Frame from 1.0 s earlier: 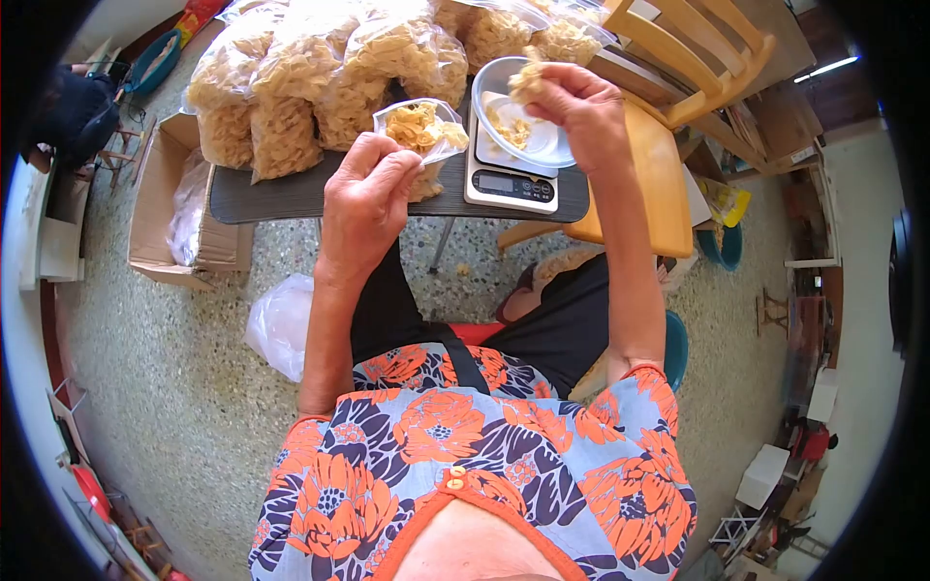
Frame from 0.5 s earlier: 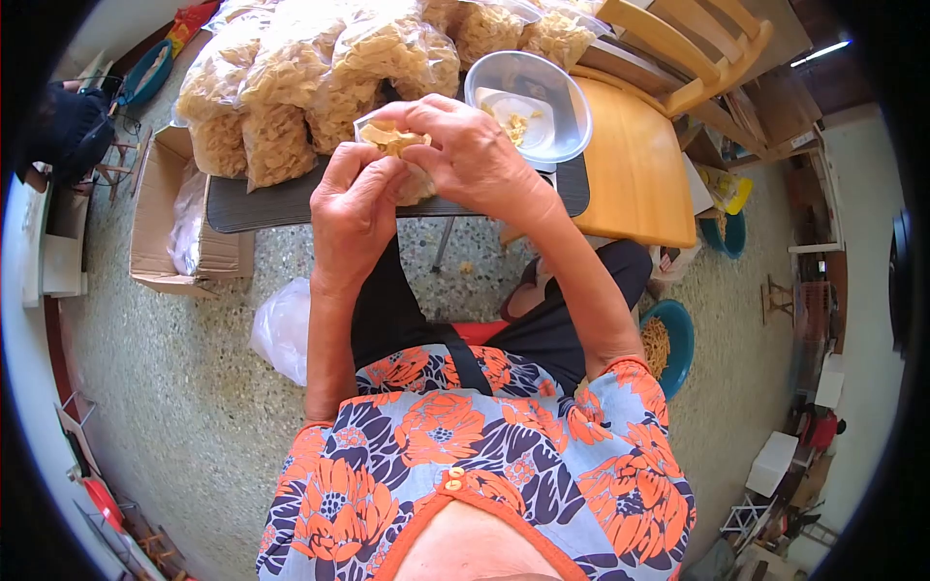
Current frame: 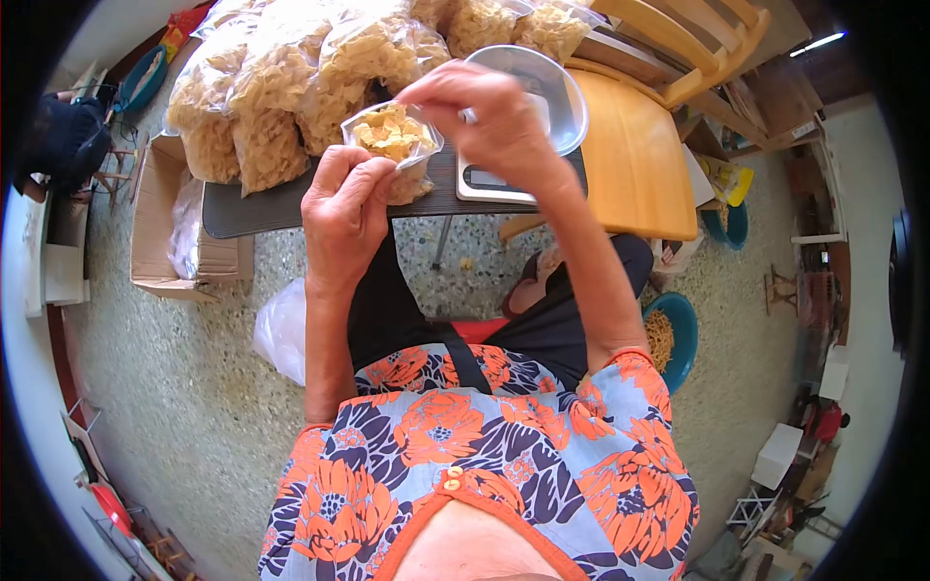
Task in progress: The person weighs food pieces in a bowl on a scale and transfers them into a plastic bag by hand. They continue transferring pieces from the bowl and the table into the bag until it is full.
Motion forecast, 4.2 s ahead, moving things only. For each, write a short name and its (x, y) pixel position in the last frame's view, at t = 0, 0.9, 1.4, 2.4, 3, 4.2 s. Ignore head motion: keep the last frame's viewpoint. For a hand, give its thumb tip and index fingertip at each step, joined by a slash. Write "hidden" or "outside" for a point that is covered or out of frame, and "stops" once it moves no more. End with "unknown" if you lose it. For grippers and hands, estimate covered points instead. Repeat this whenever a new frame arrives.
clear plastic bag of yellow food pieces: (397, 148) (393, 146) (388, 150) (377, 158) (394, 160) (392, 157)
right hand: (423, 113)/(418, 107) (505, 123)/(493, 92) (495, 122)/(490, 109) (386, 149)/(383, 142) (415, 134)/(403, 123) (529, 111)/(519, 96)

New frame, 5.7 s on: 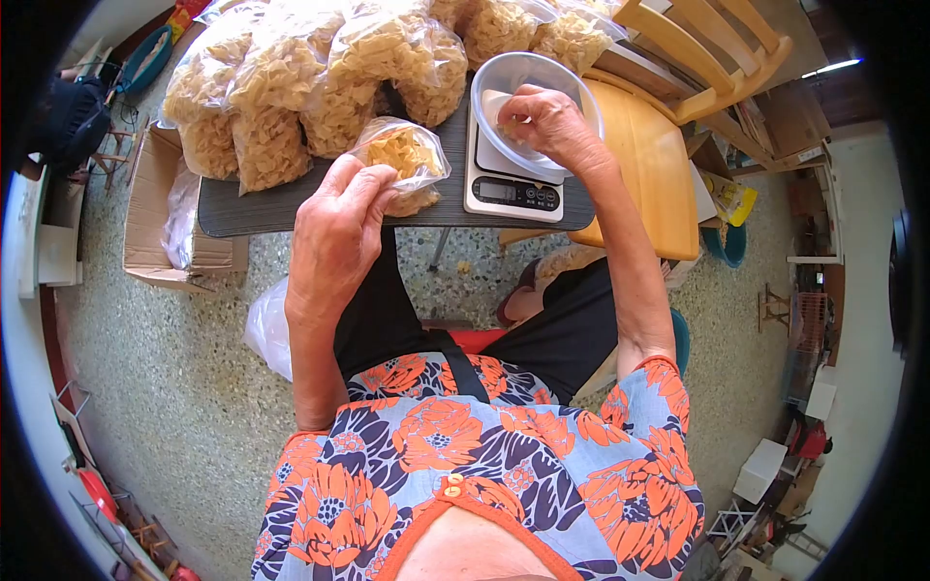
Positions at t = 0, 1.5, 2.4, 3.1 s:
right hand: (514, 127)/(505, 122) (405, 163)/(394, 165) (425, 123)/(420, 119) (420, 161)/(417, 128)

